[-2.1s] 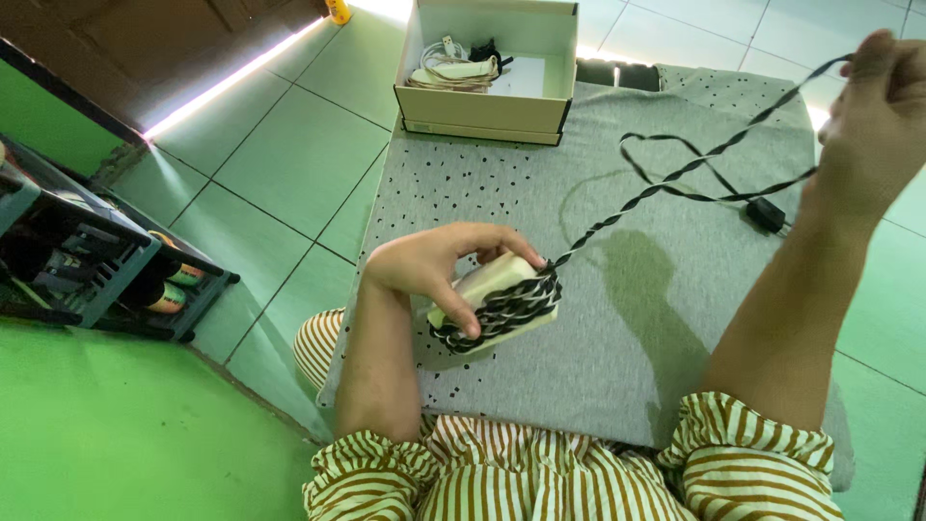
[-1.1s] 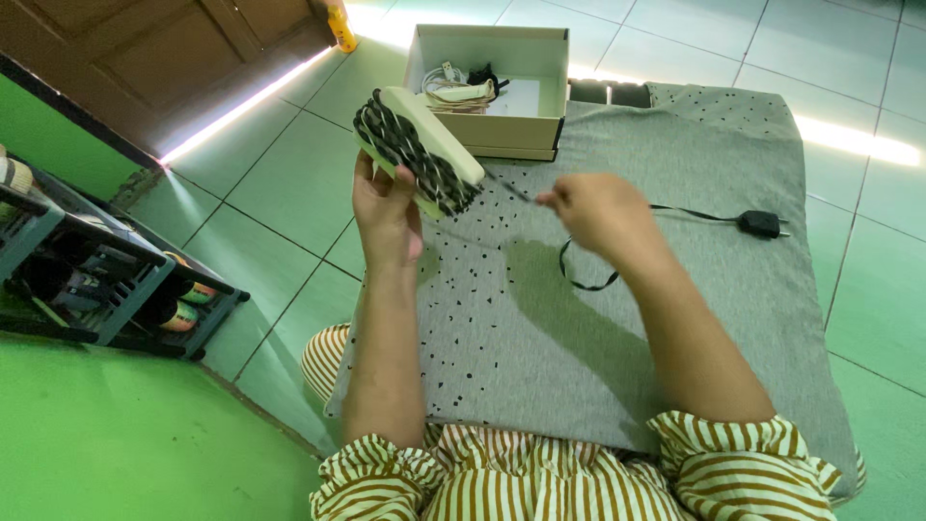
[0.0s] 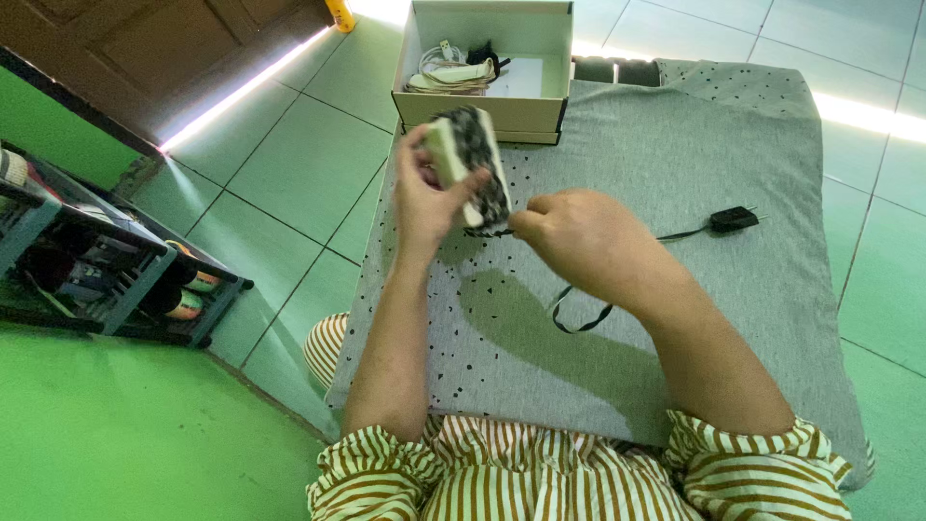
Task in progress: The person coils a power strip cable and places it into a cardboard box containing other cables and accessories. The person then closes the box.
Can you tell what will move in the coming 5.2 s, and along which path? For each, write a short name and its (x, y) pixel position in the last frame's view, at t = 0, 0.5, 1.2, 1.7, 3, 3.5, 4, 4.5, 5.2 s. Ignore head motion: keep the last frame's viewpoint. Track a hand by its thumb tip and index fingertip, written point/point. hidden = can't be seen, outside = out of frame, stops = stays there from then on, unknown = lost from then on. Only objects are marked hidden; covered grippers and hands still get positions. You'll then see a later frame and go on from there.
cream power strip with black-and-white twisted cord: (469, 168) (520, 209) (529, 249) (528, 268) (396, 148) (371, 143) (378, 138) (495, 171) (546, 241)
left hand: (488, 175)/(428, 130) (526, 218)/(508, 150) (532, 268)/(540, 191) (511, 295)/(542, 210) (360, 167)/(378, 121) (342, 147)/(341, 136) (374, 138)/(324, 135) (506, 185)/(463, 119) (527, 270)/(544, 174)
right hand: (532, 234)/(524, 228) (529, 218)/(536, 199) (584, 214)/(580, 199) (594, 225)/(579, 204) (530, 192)/(497, 132) (537, 224)/(485, 198) (567, 236)/(574, 232) (606, 152)/(602, 164) (581, 147)/(598, 136)

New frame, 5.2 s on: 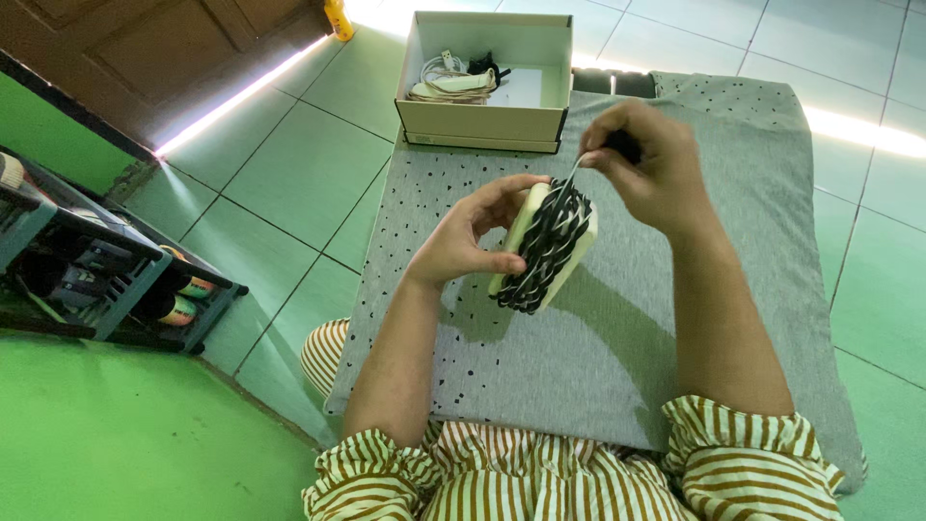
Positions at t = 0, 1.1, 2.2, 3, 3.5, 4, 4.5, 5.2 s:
cream power strip with black-and-white twisted cord: (544, 246) (510, 179) (531, 157) (641, 114) (609, 198) (564, 190) (571, 192) (549, 196)
open cardboard box: (485, 82) (485, 82) (485, 82) (498, 119) (513, 194) (505, 196) stops
shallow cardboard box lid: (480, 145) (480, 145) (480, 145) (496, 179) (513, 246) stops
white device with coiled beige cable: (454, 88) (454, 88) (454, 88) (454, 88) (454, 88) (470, 197) (469, 198) (474, 208)
left hand: (526, 275)/(542, 181) (498, 192)/(475, 126) (460, 150)/(413, 123) (418, 143)/(409, 121) (431, 245)/(409, 214) (492, 233)/(477, 203) (486, 236)/(477, 207) (488, 240)/(479, 208)
right hand: (579, 156)/(595, 145) (510, 218)/(514, 138) (526, 168)/(525, 171) (645, 125)/(644, 130) (611, 207)/(604, 189) (554, 197)/(571, 180) (561, 196)/(577, 170) (532, 187)/(572, 163)

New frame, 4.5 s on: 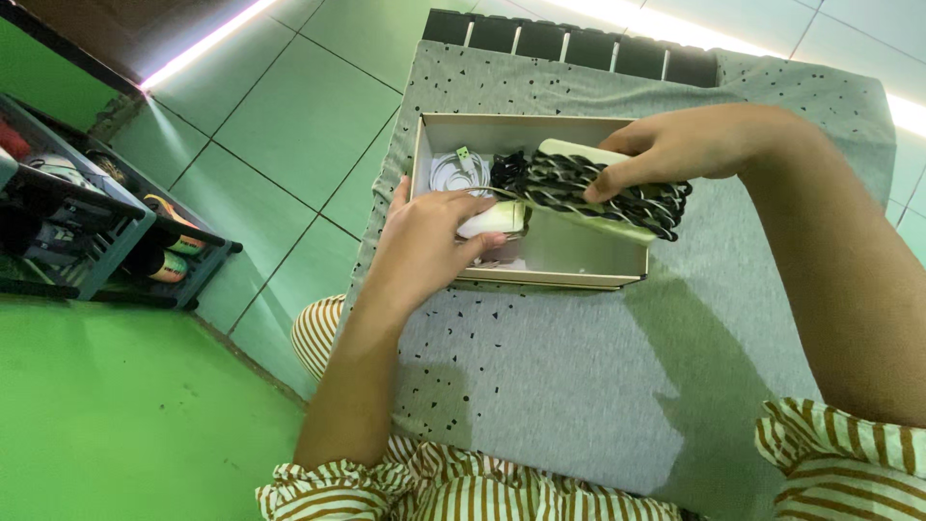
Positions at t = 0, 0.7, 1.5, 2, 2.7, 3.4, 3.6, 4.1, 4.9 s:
cream power strip with black-and-white twisted cord: (605, 191) (577, 192) (563, 201) stops
white device with coiled beige cable: (485, 220) (490, 225) (489, 227) (488, 225) (461, 227) (475, 222) stops
left hand: (502, 243)/(492, 206) (503, 248)/(494, 207) (506, 246)/(495, 210) (506, 245)/(494, 209) (545, 258)/(548, 224) (552, 284)/(546, 238) (552, 281)/(537, 233) (552, 276)/(545, 247) (550, 291)/(533, 251)
right hand: (594, 200)/(614, 162) (558, 182)/(608, 151) (556, 185)/(599, 171) (559, 200)/(599, 179) (560, 205)/(614, 157) (546, 202)/(604, 143) (550, 190)/(602, 161) (551, 193)/(603, 163) (546, 211)/(586, 141)

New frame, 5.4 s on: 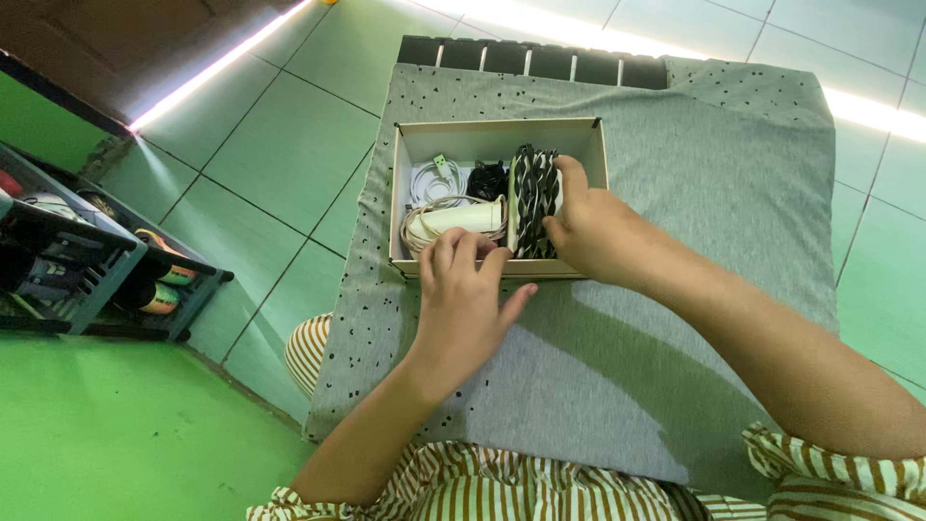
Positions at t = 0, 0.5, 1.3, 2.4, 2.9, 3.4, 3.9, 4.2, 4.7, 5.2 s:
open cardboard box: (499, 198) (499, 198) (499, 198) (499, 198) (499, 198) (499, 198) (499, 194) (513, 179) (502, 199) (506, 196)
shallow cardboard box lid: (535, 276) (535, 276) (535, 276) (535, 276) (535, 276) (535, 276) (495, 293) (495, 284) (493, 310) (499, 307)
left hand: (531, 290)/(505, 252) (404, 229)/(378, 194) (376, 187)/(381, 176) (423, 128)/(412, 90) (414, 116)/(388, 85) (373, 204)/(377, 178) (436, 260)/(403, 216) (414, 247)/(396, 204) (378, 238)/(419, 217) (385, 239)/(401, 205)
right hand: (547, 221)/(567, 150) (642, 175)/(657, 133) (626, 199)/(611, 188) (587, 149)/(596, 106) (597, 131)/(611, 89) (635, 174)/(614, 179) (600, 208)/(592, 227) (625, 193)/(610, 212) (622, 209)/(607, 225) (628, 209)/(610, 226)

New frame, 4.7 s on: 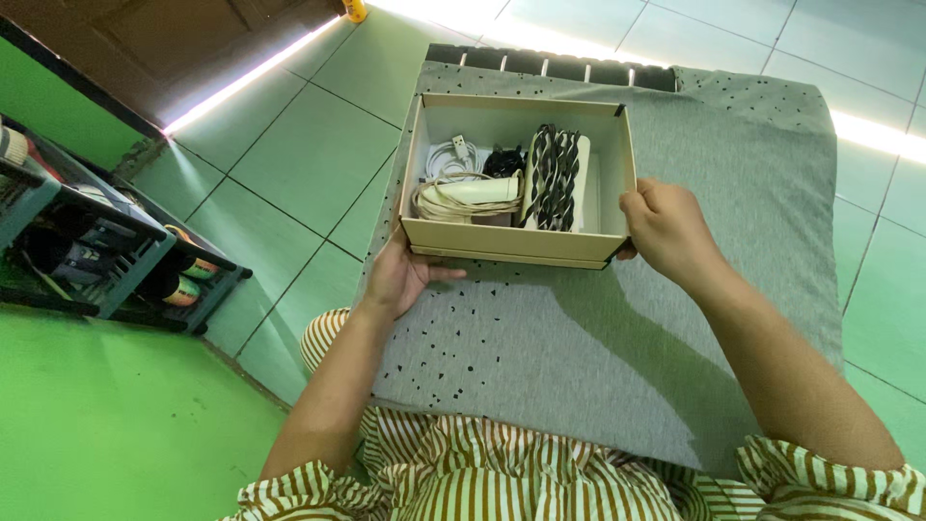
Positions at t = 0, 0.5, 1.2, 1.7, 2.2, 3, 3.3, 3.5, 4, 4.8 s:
cream power strip with black-and-white twisted cord: (556, 179) (556, 179) (556, 179) (556, 179) (556, 179) (556, 179) (556, 179) (556, 179) (550, 235) (546, 237)
open cardboard box: (518, 181) (522, 178) (527, 167) (606, 156) (564, 236) (540, 227) (534, 226) (531, 228) (516, 227) (513, 231)
shallow cardboard box lid: (509, 260) (514, 260) (513, 263) (426, 147) (436, 91) (437, 95) (502, 101) stops
left hand: (401, 216)/(439, 202) (407, 218)/(423, 189) (405, 226)/(417, 194) (408, 166)/(402, 142) (376, 147)/(370, 127) (382, 140)/(367, 117) (436, 148)/(418, 123) (424, 149)/(409, 127) (527, 310)/(511, 286) (533, 318)/(518, 304)
right hand: (628, 194)/(614, 210) (634, 193)/(617, 211) (648, 189)/(623, 199) (765, 204)/(730, 219) (673, 256)/(656, 271) (622, 245)/(644, 179) (605, 215)/(618, 151) (622, 241)/(597, 155) (586, 271)/(540, 179) (577, 283)/(527, 176)

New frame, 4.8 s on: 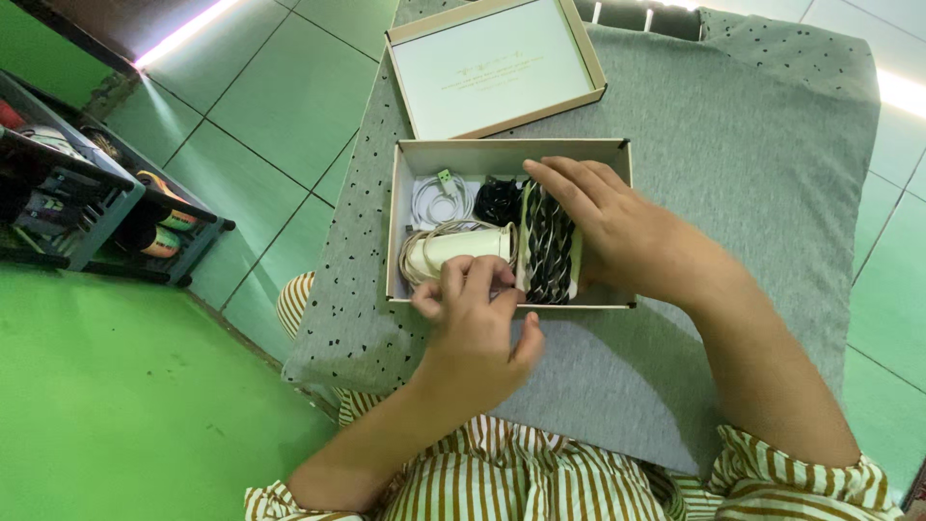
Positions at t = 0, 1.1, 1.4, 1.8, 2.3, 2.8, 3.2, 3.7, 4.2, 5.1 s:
left hand: (530, 327)/(514, 307) (529, 313)/(518, 301) (531, 313)/(516, 300) (532, 309)/(516, 301) (513, 190)/(518, 183) (526, 195)/(522, 184) (530, 204)/(529, 187) (511, 248)/(497, 208) (542, 329)/(503, 290) (541, 321)/(513, 304)
right hand: (582, 283)/(529, 161) (529, 258)/(582, 152) (532, 263)/(579, 162) (538, 254)/(580, 162) (533, 254)/(576, 162) (520, 243)/(585, 164) (544, 225)/(580, 176) (535, 235)/(585, 168) (536, 221)/(592, 152) (539, 226)/(596, 148)

